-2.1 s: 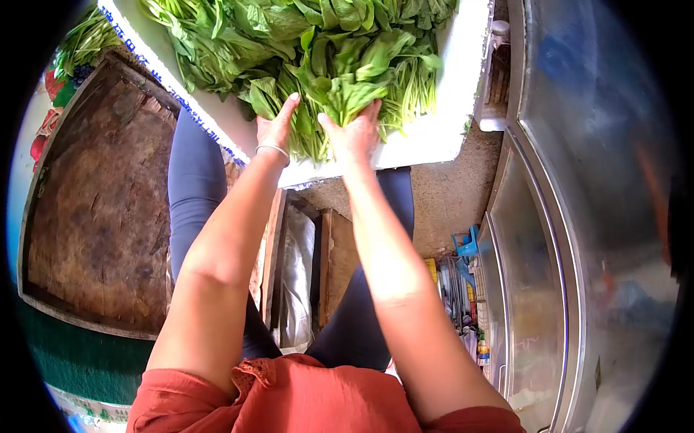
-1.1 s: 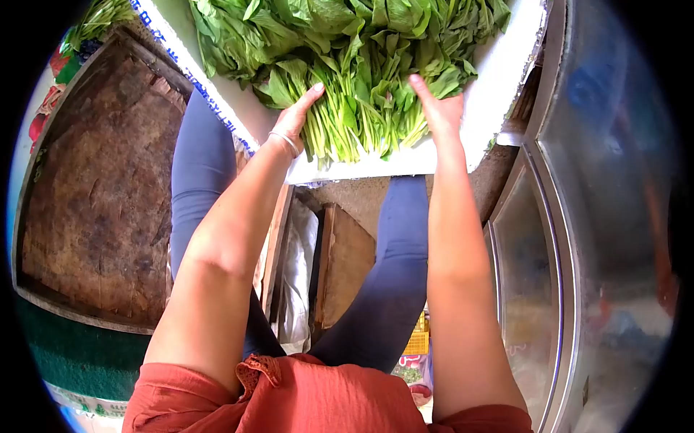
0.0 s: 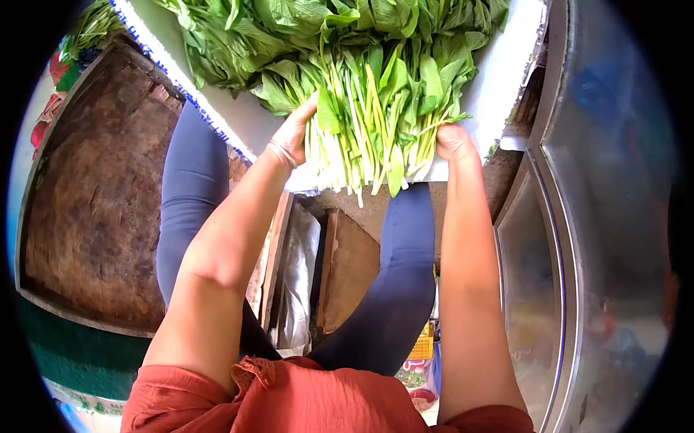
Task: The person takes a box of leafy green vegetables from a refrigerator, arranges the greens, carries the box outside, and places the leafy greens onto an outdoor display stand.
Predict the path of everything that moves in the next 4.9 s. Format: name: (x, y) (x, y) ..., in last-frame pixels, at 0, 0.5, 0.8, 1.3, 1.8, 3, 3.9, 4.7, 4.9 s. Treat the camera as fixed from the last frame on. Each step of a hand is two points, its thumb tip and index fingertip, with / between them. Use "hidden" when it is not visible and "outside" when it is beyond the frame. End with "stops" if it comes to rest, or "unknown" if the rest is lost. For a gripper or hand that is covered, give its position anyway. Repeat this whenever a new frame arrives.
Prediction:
large bunch of leafy greens: (374, 114) (392, 163) (419, 233) (554, 232) hidden hidden hidden hidden hidden
bunch of thin-stemmed leafy greens: hidden hidden hidden hidden hidden hidden (371, 90) (357, 96) (362, 101)
left hand: (319, 93)/(340, 98) (321, 189)/(345, 190) (316, 322)/(342, 299) unknown
right hand: (417, 111)/(413, 103) (445, 215)/(440, 199) (462, 310)/(463, 292) unknown

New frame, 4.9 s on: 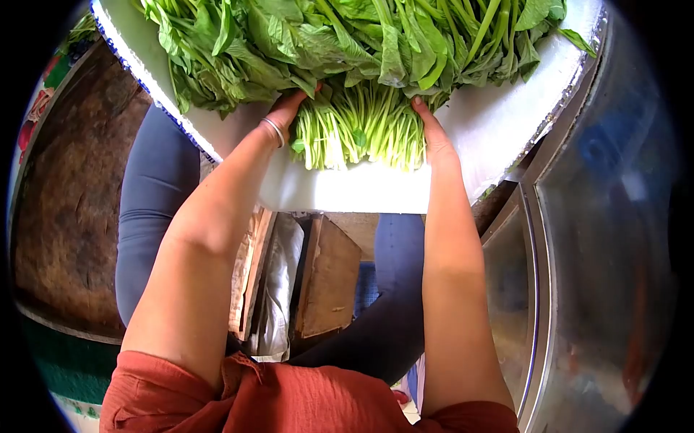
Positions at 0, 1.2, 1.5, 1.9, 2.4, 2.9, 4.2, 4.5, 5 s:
bunch of thin-stemmed leafy greens: (358, 124) (397, 317) outside hidden hidden hidden hidden hidden hidden
small leafy sprig: hidden hidden hidden hidden hidden hidden hidden (369, 98) (350, 166)
left hand: (317, 84)/(320, 92) (313, 324)/(338, 289) unknown
right hand: (412, 100)/(399, 101) (457, 377)/(447, 336) unknown

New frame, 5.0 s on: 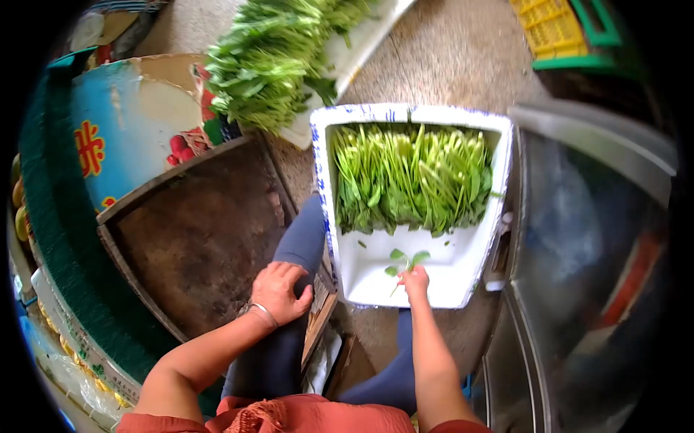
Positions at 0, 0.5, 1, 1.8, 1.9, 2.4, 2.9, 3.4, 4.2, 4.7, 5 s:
bunch of thick-stemmed leafy greens: (461, 179) (461, 179) (461, 179) (455, 170) (454, 167) (452, 165) (461, 184) (474, 204) (508, 271) (534, 351) (526, 331)
small leafy sprig: (406, 263) (228, 62) hidden hidden hidden hidden hidden hidden hidden hidden hidden
left hand: (306, 286)/(302, 275) (281, 266)/(275, 253) (290, 265)/(285, 253) (302, 275)/(299, 266) (302, 276)/(299, 267) (302, 277)/(297, 267) (303, 278)/(296, 267) (308, 280)/(302, 272) (315, 293)/(309, 284) (300, 307)/(293, 299) (261, 276)/(259, 268)
right hand: (403, 272)/(405, 270) (233, 92)/(251, 76) (419, 200)/(440, 190) (435, 172)/(470, 169) (437, 170)/(471, 166) (434, 169)/(472, 161) (450, 191)/(484, 186) (467, 216)/(495, 209) (517, 329)/(547, 307) outside/(573, 414) unknown

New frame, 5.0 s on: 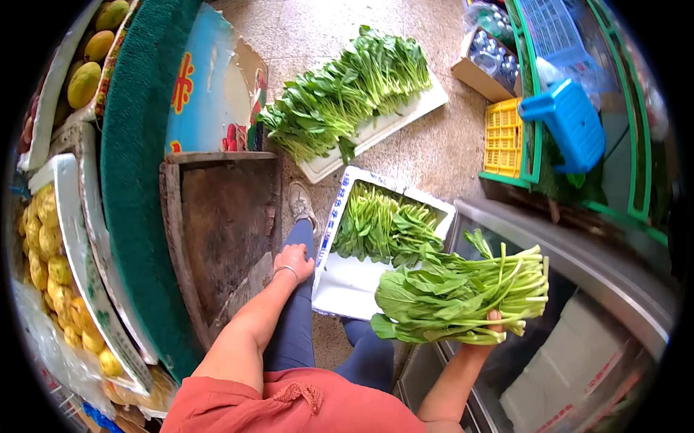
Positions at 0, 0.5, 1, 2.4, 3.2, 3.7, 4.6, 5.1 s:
white foam tray lid: (385, 124) (385, 124) (385, 124) (365, 132) (365, 123) (378, 95) hidden hidden
bunch of thin-stemmed leafy greens: (352, 87) (352, 87) hidden (341, 98) (341, 95) (350, 62) hidden hidden
bunch of thick-stemmed leafy greens: (461, 294) (391, 78) (360, 37) (388, 68) (389, 70) (407, 45) hidden hidden
pile of leafy greens: (306, 121) (306, 121) (306, 121) (300, 131) (298, 128) (293, 98) hidden hidden
left hand: (309, 260)/(303, 255) (266, 241)/(264, 240) (258, 185)/(260, 187) (284, 141)/(288, 146) (277, 129)/(287, 130) (266, 102)/(279, 108) unknown
right hand: (493, 315)/(501, 288) (461, 78)/(456, 77) (401, 38)/(383, 36) (432, 65)/(439, 74) (430, 61)/(427, 68) (453, 48)/(447, 52) unknown

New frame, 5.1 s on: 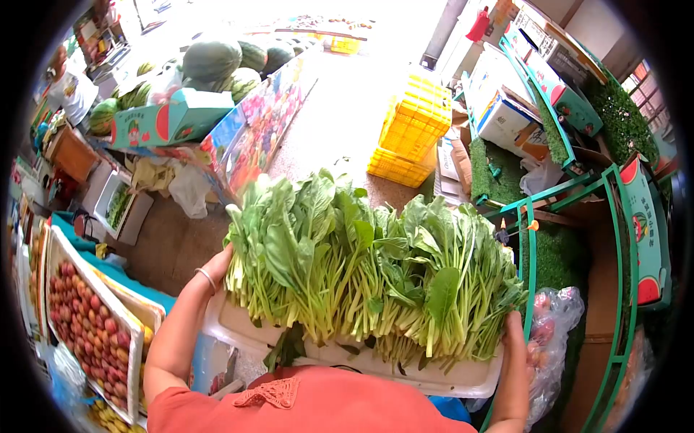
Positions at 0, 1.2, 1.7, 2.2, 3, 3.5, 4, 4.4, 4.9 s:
white foam tray lid: (352, 352) (358, 79) (377, 39) (383, 21) (391, 10) (392, 16) (387, 24) (377, 24) (380, 22)
bunch of thin-stemmed leafy greens: (358, 271) (363, 57) (376, 26) (388, 15) (390, 5) (388, 10) (383, 17) (375, 16) (375, 15)
bunch of thick-stemmed leafy greens: (450, 281) (411, 60) (411, 28) (415, 17) (412, 5) (407, 10) (399, 16) (391, 16) (389, 13)
pile of leafy greens: (282, 254) (322, 46) (346, 19) (365, 8) outside (373, 7) (369, 15) (364, 15) (363, 15)
left hand: (236, 243)/(253, 254) (296, 37)/(301, 46) (324, 15)/(328, 21) (348, 3)/(350, 8) outside (358, 5)/(360, 9) (362, 11)/(361, 16) (358, 12)/(358, 16) (356, 12)/(356, 16)
right hand: (510, 301)/(499, 305) (454, 88)/(452, 101) (446, 45)/(445, 53) (440, 33)/(439, 38) (436, 16)/(436, 21) (423, 16)/(421, 20) unknown

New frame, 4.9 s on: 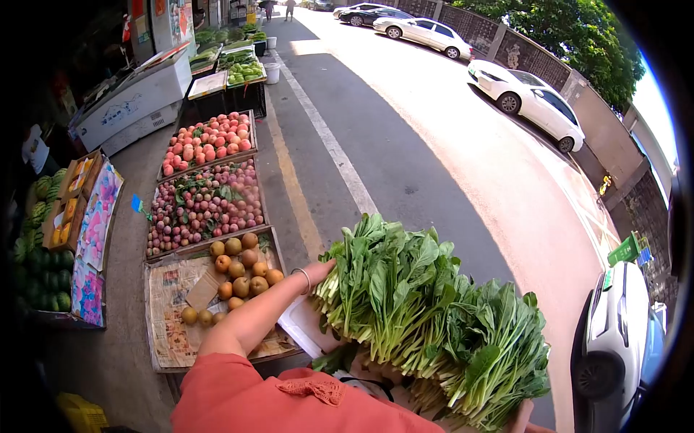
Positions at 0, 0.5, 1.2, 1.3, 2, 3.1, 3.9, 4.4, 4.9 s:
white foam tray lid: (385, 373) (432, 249) (442, 54) (432, 45) (377, 5) (341, 5) (319, 15) (316, 17) (308, 19)
bunch of thin-stemmed leafy greens: (434, 314) (449, 186) (418, 36) (407, 30) (368, 3) (338, 4) (319, 13) (314, 16) (309, 18)
bunch of thick-stemmed leafy greens: (497, 352) (514, 199) (463, 28) (451, 21) outside outside (332, 7) (325, 10) (319, 13)
pile of leafy greens: (374, 281) (388, 168) (370, 36) (361, 31) (339, 4) (320, 6) (305, 16) (301, 18) (298, 20)
left hand: (334, 259)/(332, 273) (349, 147)/(350, 166) (331, 37)/(337, 53) (327, 29)/(332, 43) (316, 6)/(322, 14) (306, 9)/(309, 13) (295, 17)/(296, 21) (293, 19)/(294, 22) (290, 21)/(291, 24)

